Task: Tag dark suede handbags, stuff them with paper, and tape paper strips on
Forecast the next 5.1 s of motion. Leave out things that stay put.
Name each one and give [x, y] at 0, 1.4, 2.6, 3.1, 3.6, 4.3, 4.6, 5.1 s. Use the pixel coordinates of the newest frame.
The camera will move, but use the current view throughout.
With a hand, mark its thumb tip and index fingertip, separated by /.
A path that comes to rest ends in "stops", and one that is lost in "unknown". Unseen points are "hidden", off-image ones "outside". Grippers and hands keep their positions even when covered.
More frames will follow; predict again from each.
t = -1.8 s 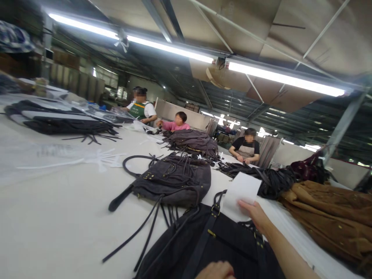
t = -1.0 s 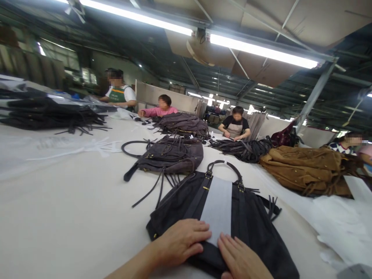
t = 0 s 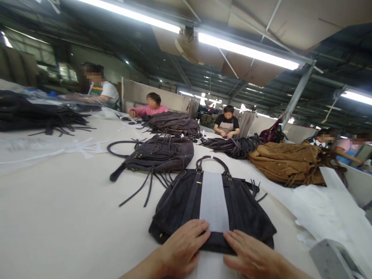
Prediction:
black suede handbag: [212, 213] [211, 213] [210, 214] [209, 213] [207, 212] [209, 194] [209, 194] [212, 195]
white paper strip: [213, 203] [210, 206] [210, 210] [209, 209] [209, 206] [214, 192] stops
left hand: [192, 257]/[212, 237] [198, 254]/[202, 249] [190, 232]/[198, 214] [196, 230]/[202, 221] [207, 232]/[211, 218] [217, 208]/[218, 202] stops
right hand: [238, 271]/[229, 259] [226, 251]/[220, 242] unknown

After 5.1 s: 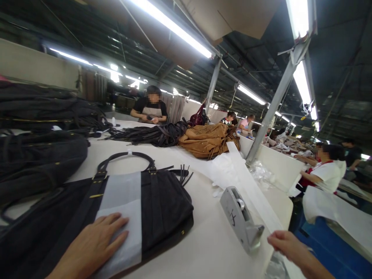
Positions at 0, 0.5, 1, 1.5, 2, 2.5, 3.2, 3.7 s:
black suede handbag: [113, 221] [96, 250] [103, 248] stops
white paper strip: [121, 213] [110, 231] [113, 225] [112, 226] [113, 225] [112, 225] stops
clear tape piece: [267, 237] [171, 236] [132, 214] [132, 213] [130, 208] [130, 212] stops
left hand: [125, 229]/[128, 221] [117, 249]/[122, 235] [123, 254]/[127, 225] [126, 250]/[132, 227] [125, 252]/[130, 225] [126, 250]/[133, 225] stops
right hand: [265, 233]/[271, 244] [158, 236]/[164, 242] [131, 209]/[133, 213] [131, 208]/[133, 212] [131, 204]/[135, 208] [130, 209]/[131, 213] [130, 211]/[134, 198] [129, 197]/[134, 195]

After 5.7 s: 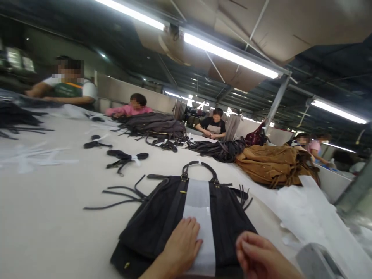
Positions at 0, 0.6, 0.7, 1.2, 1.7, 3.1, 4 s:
black suede handbag: [192, 225] [195, 225] [194, 225] [195, 224] [195, 224] [197, 217] [206, 208]
white paper strip: [198, 215] [198, 209] [198, 209] [199, 209] [199, 209] [201, 204] [201, 204]
clear tape piece: hidden [187, 211] [187, 210] [188, 210] [189, 208] [193, 193] [193, 193]
left hand: [200, 241]/[201, 226] [206, 252]/[201, 237] [207, 251]/[202, 234] [208, 252]/[202, 234] [207, 255]/[202, 234] [245, 241]/[241, 224] [258, 232]/[266, 238]

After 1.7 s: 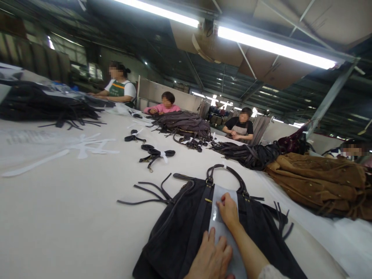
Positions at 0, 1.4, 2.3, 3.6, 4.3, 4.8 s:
black suede handbag: [221, 236] [227, 234] [240, 225] [244, 217] [230, 228] [208, 220]
clear tape piece: [214, 215] [222, 200] stops
left hand: outside/[230, 252] outside/[287, 260] outside outside [278, 255]/[277, 225] outside/[278, 260]
right hand: [219, 201]/[220, 200] outside [295, 247]/[287, 242] [265, 202]/[261, 206] [275, 259]/[268, 239] unknown

